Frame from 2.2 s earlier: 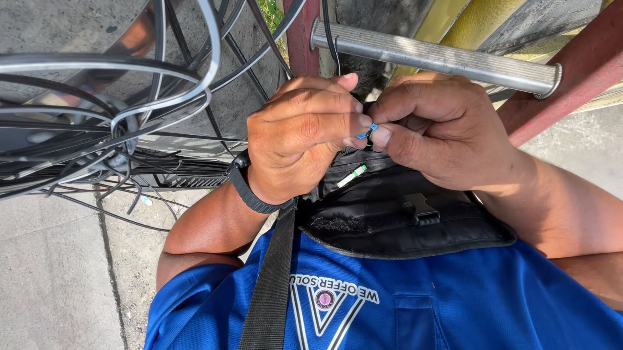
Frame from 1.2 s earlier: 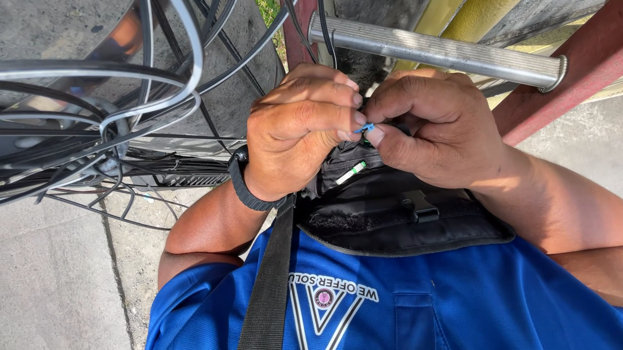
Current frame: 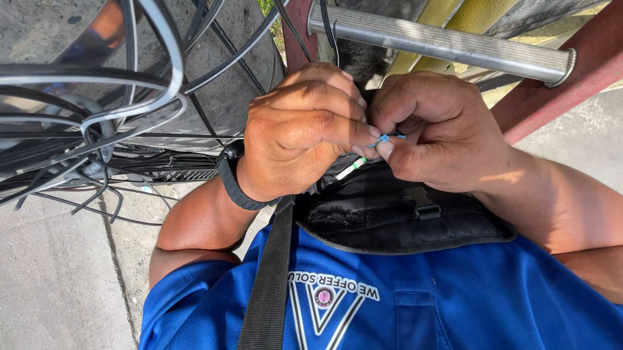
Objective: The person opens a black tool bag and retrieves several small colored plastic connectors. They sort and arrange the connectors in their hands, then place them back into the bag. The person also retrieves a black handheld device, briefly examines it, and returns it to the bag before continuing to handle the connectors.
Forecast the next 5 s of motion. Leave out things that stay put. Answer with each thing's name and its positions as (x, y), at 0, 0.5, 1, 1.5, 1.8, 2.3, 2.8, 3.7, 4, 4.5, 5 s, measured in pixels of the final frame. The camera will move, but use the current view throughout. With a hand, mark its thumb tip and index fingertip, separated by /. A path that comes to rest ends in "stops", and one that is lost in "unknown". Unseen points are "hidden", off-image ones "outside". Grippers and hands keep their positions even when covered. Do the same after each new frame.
small blue connector cap: (381, 140) (381, 135) (380, 147) (384, 138) (376, 121) (384, 122) (451, 126) (441, 133) (453, 123) (429, 79) (400, 96)
light blue plastic fiber holder: hidden hidden hidden hidden hidden hidden (405, 141) (413, 143) (422, 108) (408, 75) (381, 74)
thin black fiber drop cable: (331, 37) (352, 53) (367, 59) (393, 52) (363, 52) (392, 60) (333, 107) (349, 96) (341, 77) (461, 8) (445, 18)
left hand: (374, 150)/(370, 139) (371, 140)/(370, 132) (370, 146)/(374, 140) (379, 143)/(381, 131) (376, 114)/(377, 111) (383, 124)/(393, 102) (369, 181)/(368, 163) (391, 141)/(384, 142) (394, 121)/(399, 108) (380, 106)/(378, 99) (363, 88)/(361, 40)
right hand: (382, 148)/(386, 139) (387, 140)/(381, 125) (394, 156)/(384, 140) (388, 144)/(389, 127) (380, 129)/(380, 119) (387, 132)/(390, 115) (445, 126)/(450, 114) (435, 133)/(447, 119) (440, 129)/(454, 114) (427, 85)/(441, 65) (398, 108)/(405, 94)

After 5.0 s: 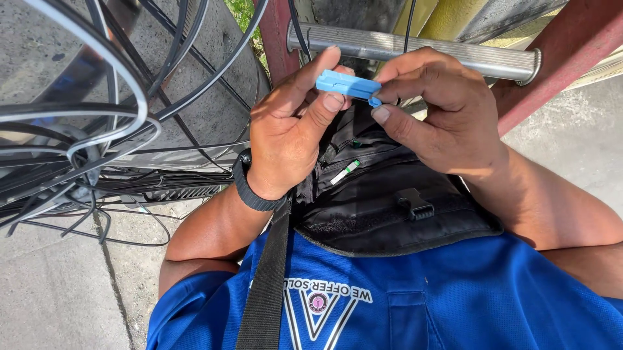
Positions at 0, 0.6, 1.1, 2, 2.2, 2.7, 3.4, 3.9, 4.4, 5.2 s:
light blue plastic fiber holder: (348, 85) (352, 87) (344, 79) (342, 66) (340, 66) (326, 65) (325, 66) (321, 68) (331, 64) (335, 74)
thin black fiber drop cable: (409, 27) (466, 16) outside outside outside outside outside (529, 1) (545, 10) (534, 5)
left hand: (338, 97)/(333, 52) (347, 102)/(346, 72) (342, 95)/(342, 63) (344, 91)/(332, 48) (345, 95)/(335, 50) (340, 79)/(321, 39) (338, 80)/(317, 34) (331, 80)/(322, 48) (338, 75)/(329, 42) (340, 85)/(336, 63)
right hand: (375, 114)/(379, 100) (366, 108)/(383, 83) (401, 75)/(406, 77) (384, 75)/(386, 62) (382, 73)/(382, 63) (369, 70)/(372, 62) (362, 77)/(369, 66) (370, 87)/(370, 72) (377, 90)/(371, 75) (372, 85)/(398, 65)

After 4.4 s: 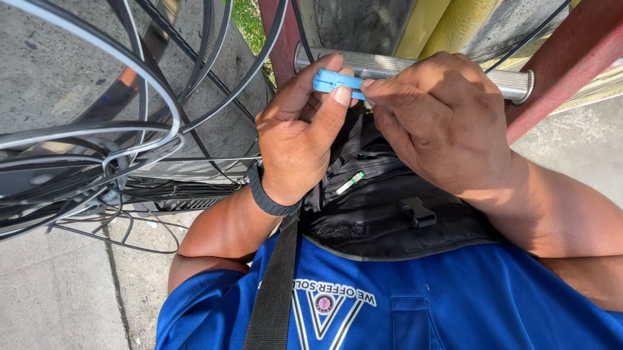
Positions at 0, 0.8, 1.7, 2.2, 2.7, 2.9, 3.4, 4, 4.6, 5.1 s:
light blue plastic fiber holder: (339, 84) (342, 91) (359, 100) (371, 125) (377, 115) (379, 111) (358, 114) (375, 93) (369, 76) (374, 80)
green and white fiber connector: (350, 182) (350, 182) (350, 182) (350, 182) (354, 189) (357, 188) (354, 200) (361, 182) (368, 148) (361, 153)
thin black fiber drop cable: (526, 39) (516, 35) (321, 34) (317, 94) (325, 87) (326, 85) (310, 91) hidden hidden hidden
left hand: (345, 93)/(337, 64) (346, 102)/(343, 82) (372, 120)/(374, 90) (363, 133)/(365, 120) (360, 149)/(381, 135) (362, 142)/(380, 136) (362, 163)/(342, 139) (367, 120)/(355, 117) (368, 108)/(353, 107) (368, 115)/(361, 109)
right hand: (380, 106)/(374, 93) (376, 102)/(399, 84) (357, 124)/(364, 110) (378, 187)/(371, 183) (370, 189)/(355, 181) (370, 188)/(358, 179) (367, 206)/(358, 195) (373, 188)/(367, 174) (375, 166)/(373, 151) (393, 134)/(388, 128)

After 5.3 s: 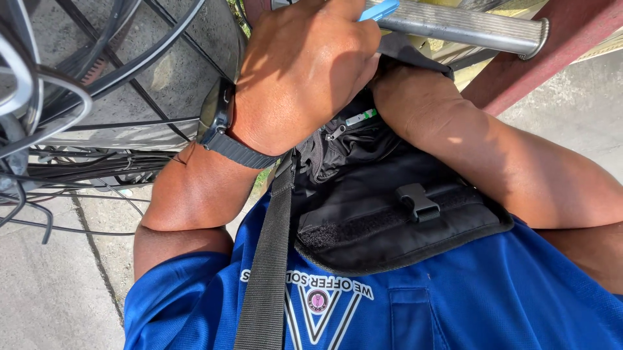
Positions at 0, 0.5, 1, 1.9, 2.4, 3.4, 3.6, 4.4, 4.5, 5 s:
light blue plastic fiber holder: (379, 11) (377, 17) (369, 24) (380, 29) (382, 24) (382, 29) (370, 27) (366, 22) (365, 20) (363, 17)
right hand: (386, 89)/(384, 77) (381, 95)/(388, 87) (384, 103)/(382, 94) (383, 117)/(394, 92) (373, 99)/(361, 89) (382, 97)/(372, 92) (381, 117)/(366, 104) (375, 130)/(349, 125) (380, 131)/(346, 121) (376, 115)/(372, 96)

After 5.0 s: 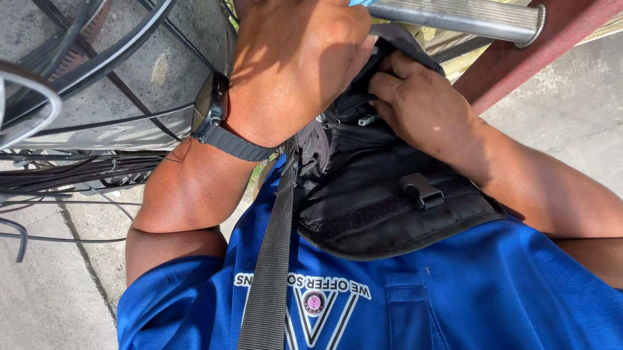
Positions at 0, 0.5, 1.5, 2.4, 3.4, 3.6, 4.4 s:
light blue plastic fiber holder: (360, 2) (360, 3) (367, 9) (364, 17) (375, 7) outside outside
black fiber cleaver: hidden hidden hidden (382, 111) (427, 87) (420, 70) (437, 70)
thin black fiber drop cable: hidden hidden hidden hidden outside (289, 1) outside
left hand: (363, 41)/(344, 44) (360, 40)/(345, 46) (363, 53)/(343, 57) (363, 58)/(347, 58) (397, 153)/(388, 18) (411, 137)/(387, 28) (418, 136)/(386, 23)
right hand: (373, 107)/(369, 87) (364, 136)/(366, 115) (384, 103)/(379, 71) (392, 134)/(404, 135) (432, 146)/(438, 52) (435, 128)/(423, 35) (463, 123)/(373, 54)

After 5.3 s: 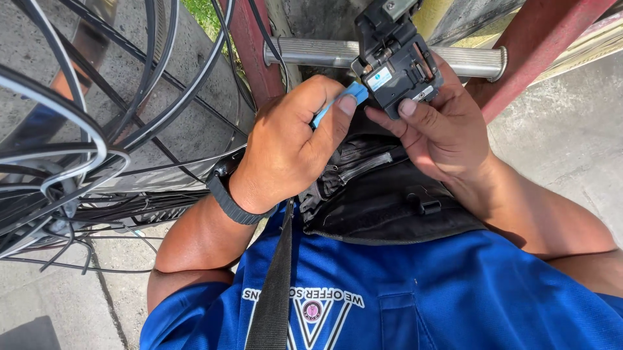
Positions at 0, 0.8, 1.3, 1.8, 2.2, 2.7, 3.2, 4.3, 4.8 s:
light blue plastic fiber holder: (343, 101) (363, 90) (367, 86) (347, 80) (348, 81) (338, 80) (339, 82) (337, 82) (352, 151)
black fiber cleaver: (397, 68) (370, 60) (363, 63) (339, 59) (334, 65) (320, 64) (320, 65) (322, 62) (367, 126)
thin black fiber drop cable: (284, 68) (268, 43) (274, 34) hidden hidden hidden hidden hidden (283, 78)
left hand: (349, 99)/(344, 105) (356, 100)/(313, 15) (362, 96)/(333, 25) (346, 89)/(354, 75) (351, 95)/(357, 85) (344, 96)/(344, 90) (346, 93)/(342, 67) (344, 92)/(341, 65) (376, 159)/(339, 39)
right hand: (407, 103)/(407, 44) (382, 107)/(397, 42) (382, 95)/(384, 40) (401, 105)/outside (391, 87)/(405, 67) (385, 79)/(374, 67) (384, 92)/(350, 75) (399, 85)/(396, 77) (405, 161)/(380, 89)

